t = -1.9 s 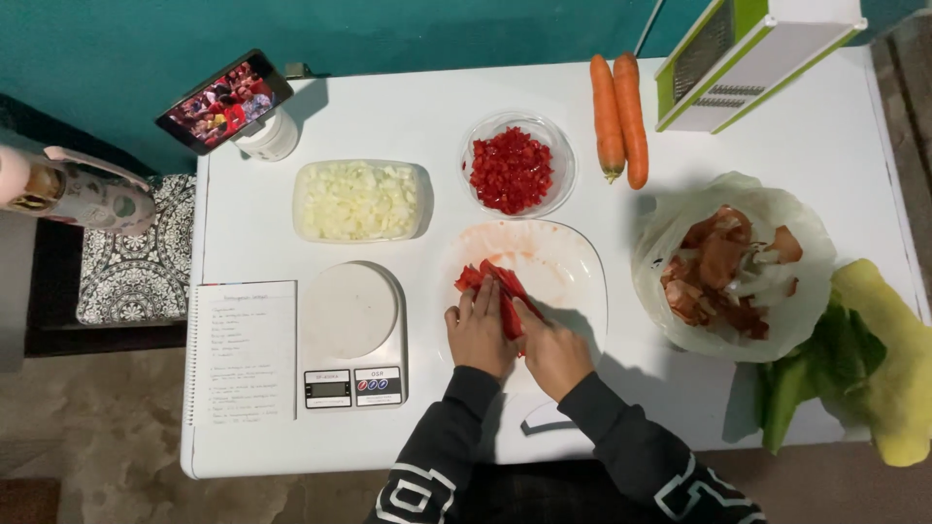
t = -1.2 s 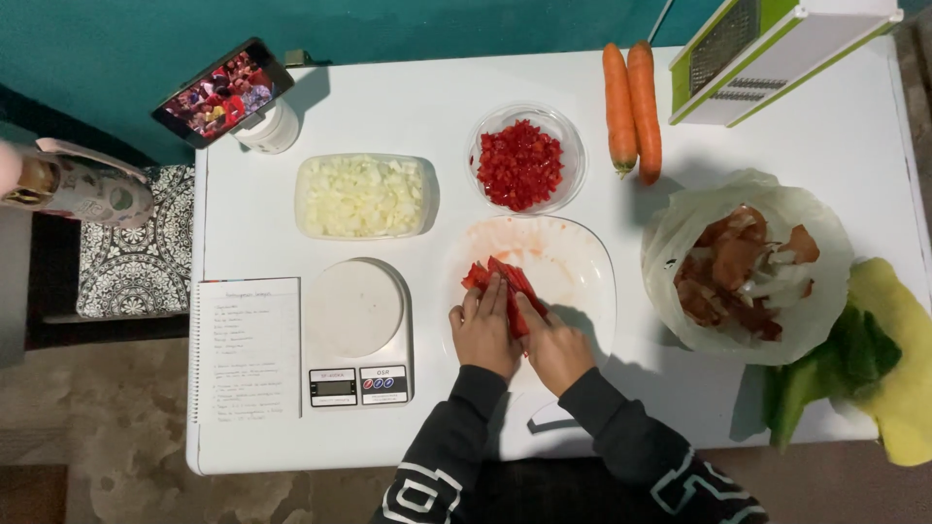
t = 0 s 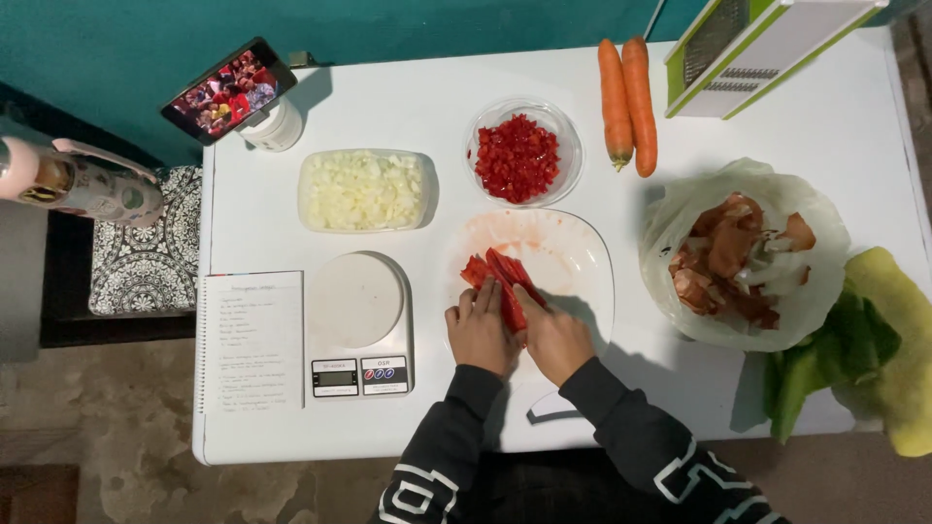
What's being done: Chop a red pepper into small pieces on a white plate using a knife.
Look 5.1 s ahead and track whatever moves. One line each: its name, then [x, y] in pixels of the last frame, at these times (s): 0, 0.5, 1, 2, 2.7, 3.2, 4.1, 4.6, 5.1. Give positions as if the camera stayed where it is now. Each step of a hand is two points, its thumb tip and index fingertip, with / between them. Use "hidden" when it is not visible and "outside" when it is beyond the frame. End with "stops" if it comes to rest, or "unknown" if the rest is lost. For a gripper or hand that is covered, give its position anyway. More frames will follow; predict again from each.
small kitchen knife: [510, 284] [505, 281] [567, 353] [507, 285] [565, 355] [507, 284] [567, 347] [503, 282] [503, 281]
left hand: [524, 338]/[494, 281] [512, 333]/[498, 283] [527, 340]/[494, 282] [526, 337]/[492, 282] [523, 340]/[490, 283] [515, 336]/[488, 282] [511, 335]/[486, 281] [509, 323]/[479, 269] [509, 321]/[491, 287]
right hand: [530, 328]/[520, 285] [528, 327]/[519, 283] [601, 398]/[578, 355] [536, 330]/[524, 293] [594, 395]/[576, 357] [528, 327]/[516, 290] [594, 391]/[578, 350] [526, 322]/[515, 288] [527, 321]/[515, 283]

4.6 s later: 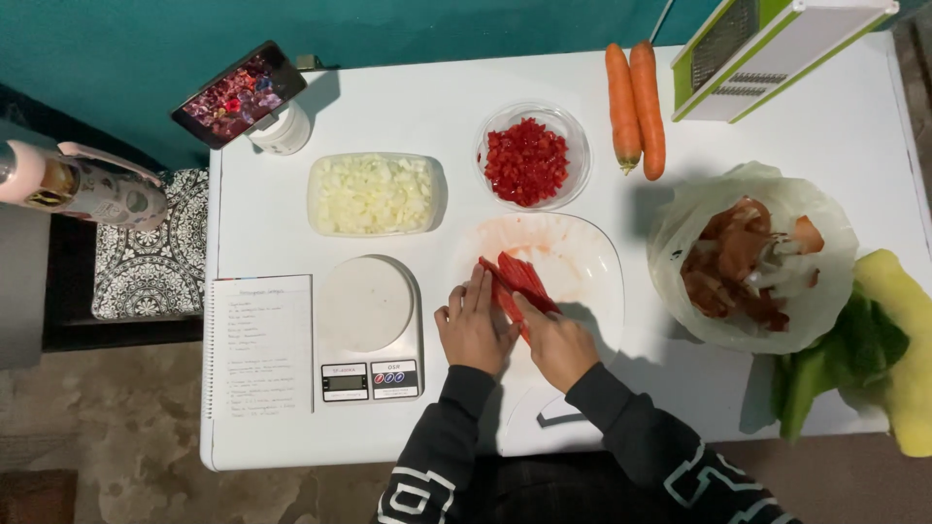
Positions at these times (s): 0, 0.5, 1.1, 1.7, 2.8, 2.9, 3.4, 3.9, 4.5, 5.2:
small kitchen knife: [508, 287] [508, 285] [504, 284] [520, 303] [518, 287] [511, 285] [505, 281] [503, 282] [514, 300] [563, 369]
left hand: [514, 327]/[484, 274] [513, 325]/[496, 291] [518, 323]/[495, 296] [524, 332]/[494, 297] [519, 333]/[493, 289] stops
right hand: [531, 326]/[520, 292] [532, 325]/[520, 287] [530, 328]/[518, 288] [547, 348]/[531, 306] [538, 326]/[529, 291] [532, 324]/[522, 289] [526, 318]/[516, 285] [526, 331]/[514, 288] [539, 347]/[525, 303] [599, 424]/[573, 372]

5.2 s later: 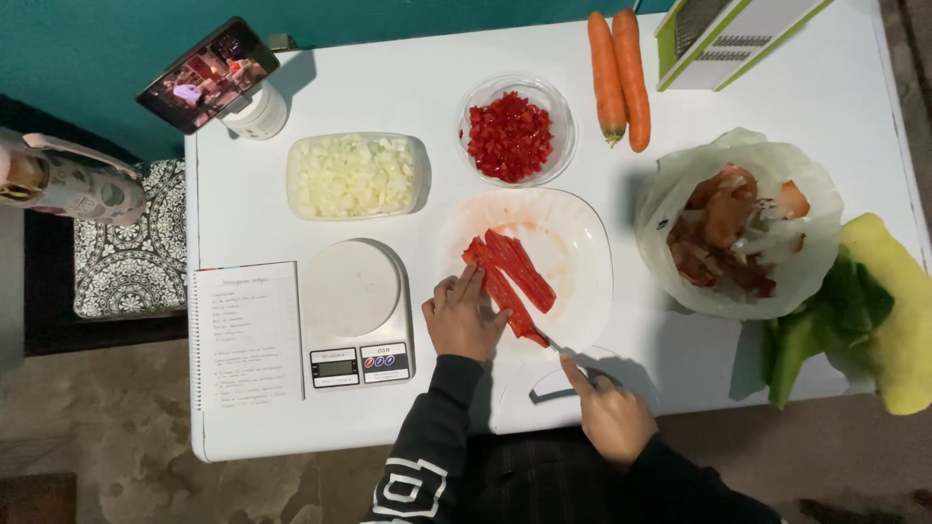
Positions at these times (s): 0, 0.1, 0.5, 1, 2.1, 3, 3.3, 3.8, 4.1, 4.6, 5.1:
small kitchen knife: [556, 348] [558, 352] [552, 345] [565, 322] [495, 269] [497, 246] [512, 255] [525, 265] [513, 288] [547, 302] [547, 293]
red pepper piece and strips: [508, 284] [510, 286] [508, 281] [507, 281] [508, 267] [505, 265] [506, 266] [506, 271] [512, 267] stops
left hand: [508, 319]/[479, 270] [508, 321]/[479, 271] [520, 336]/[480, 270] [515, 334]/[476, 269] [478, 266]/[468, 236] [474, 247]/[471, 235] [471, 246]/[466, 223] [474, 253]/[461, 245] [479, 248]/[464, 244] [482, 265]/[467, 242] [508, 317]/[501, 295]
right hand: [594, 401]/[567, 351] [591, 402]/[565, 353] [587, 399]/[560, 349] [598, 364]/[573, 324] [524, 303]/[508, 271] [520, 267]/[506, 245] [531, 275]/[520, 254] [545, 288]/[531, 262] [544, 333]/[525, 299] [575, 335]/[560, 304] [590, 317]/[564, 287]

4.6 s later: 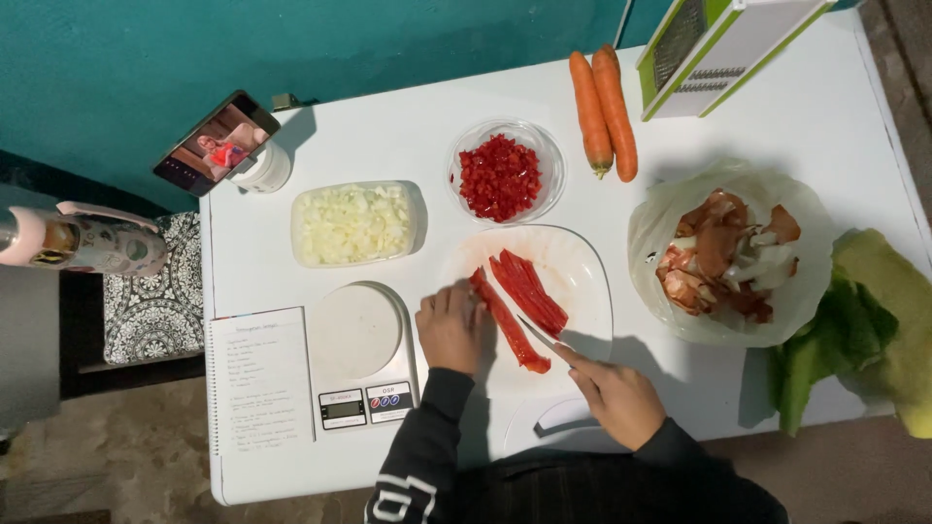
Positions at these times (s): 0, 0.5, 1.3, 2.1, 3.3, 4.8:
small kitchen knife: [548, 341] [548, 331] [546, 305] [546, 297] [586, 349] [570, 356]
red pepper piece and strips: [518, 306] [519, 306] [528, 309] [527, 306] [535, 306] [539, 308]
left hand: [483, 305]/[469, 284] [511, 355]/[503, 334] [533, 357]/[524, 332] [542, 358]/[524, 331] [552, 352]/[528, 329] [547, 359]/[526, 329]
right hand: [576, 373]/[561, 342] [591, 355]/[564, 325] [575, 303]/[549, 303] [590, 306]/[564, 302] [618, 378]/[599, 351] [604, 402]/[585, 365]

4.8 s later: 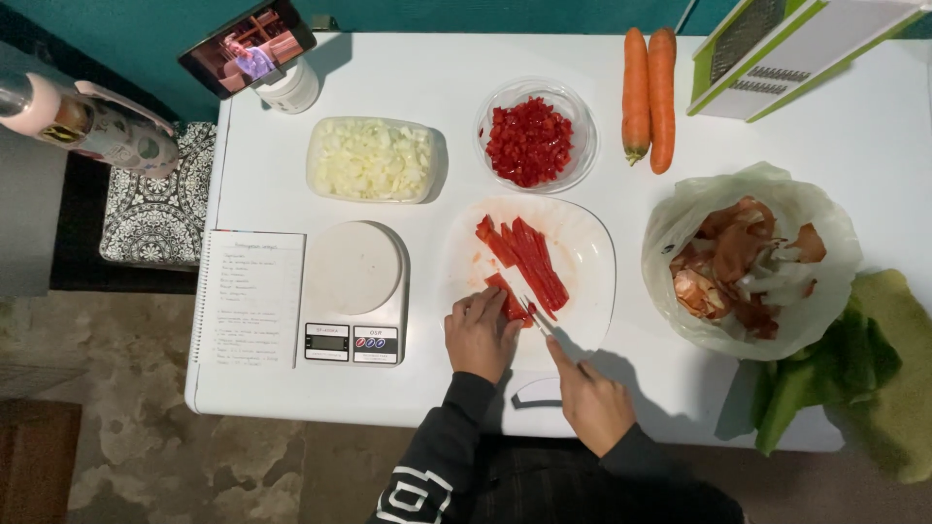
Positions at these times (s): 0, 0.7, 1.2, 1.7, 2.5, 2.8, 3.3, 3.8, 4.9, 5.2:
small kitchen knife: [542, 326] [516, 300] [538, 330] [518, 313] [545, 350] [525, 318] [510, 302] [507, 296] [539, 338] [507, 307]
right hand: [566, 375]/[554, 337] [537, 338]/[524, 303] [570, 381]/[552, 340] [537, 352]/[525, 315] [580, 400]/[557, 353] [547, 361]/[533, 324] [529, 341]/[519, 304] [527, 337]/[515, 299] [572, 390]/[547, 343] [529, 344]/[516, 308]

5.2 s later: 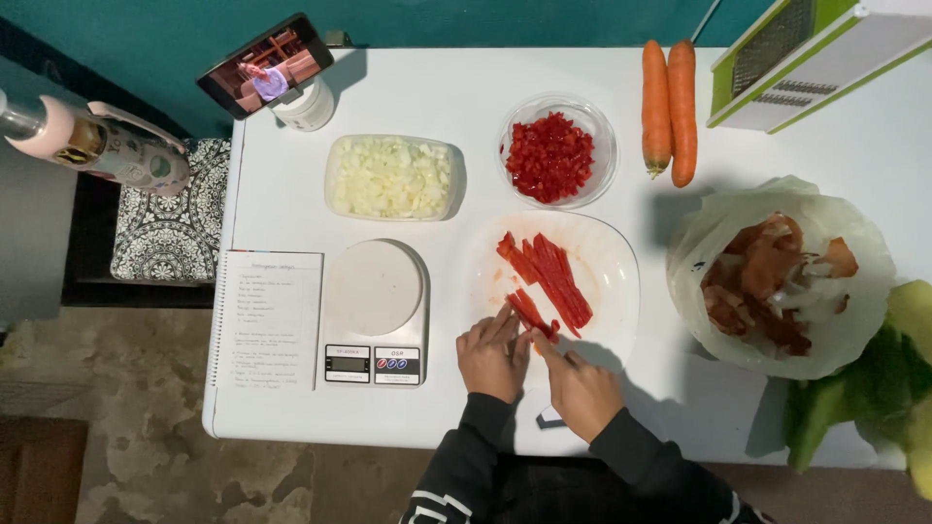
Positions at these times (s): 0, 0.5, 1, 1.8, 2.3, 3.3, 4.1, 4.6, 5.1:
small kitchen knife: [530, 329] [534, 334] [535, 333] [584, 355] [560, 350] [548, 324] [542, 335] stops
left hand: [526, 336]/[516, 314] [515, 318]/[521, 306] [521, 319]/[523, 314] [518, 322]/[525, 324] [535, 302]/[555, 281] [524, 327]/[528, 309] [521, 304]/[510, 290] [513, 292]/[510, 287] [523, 321]/[511, 291]
right hand: [554, 368]/[540, 331] [561, 372]/[541, 330] [567, 374]/[543, 329] [616, 409]/[597, 370] [595, 395]/[576, 353] [577, 375]/[567, 335] [564, 384]/[556, 343] stops

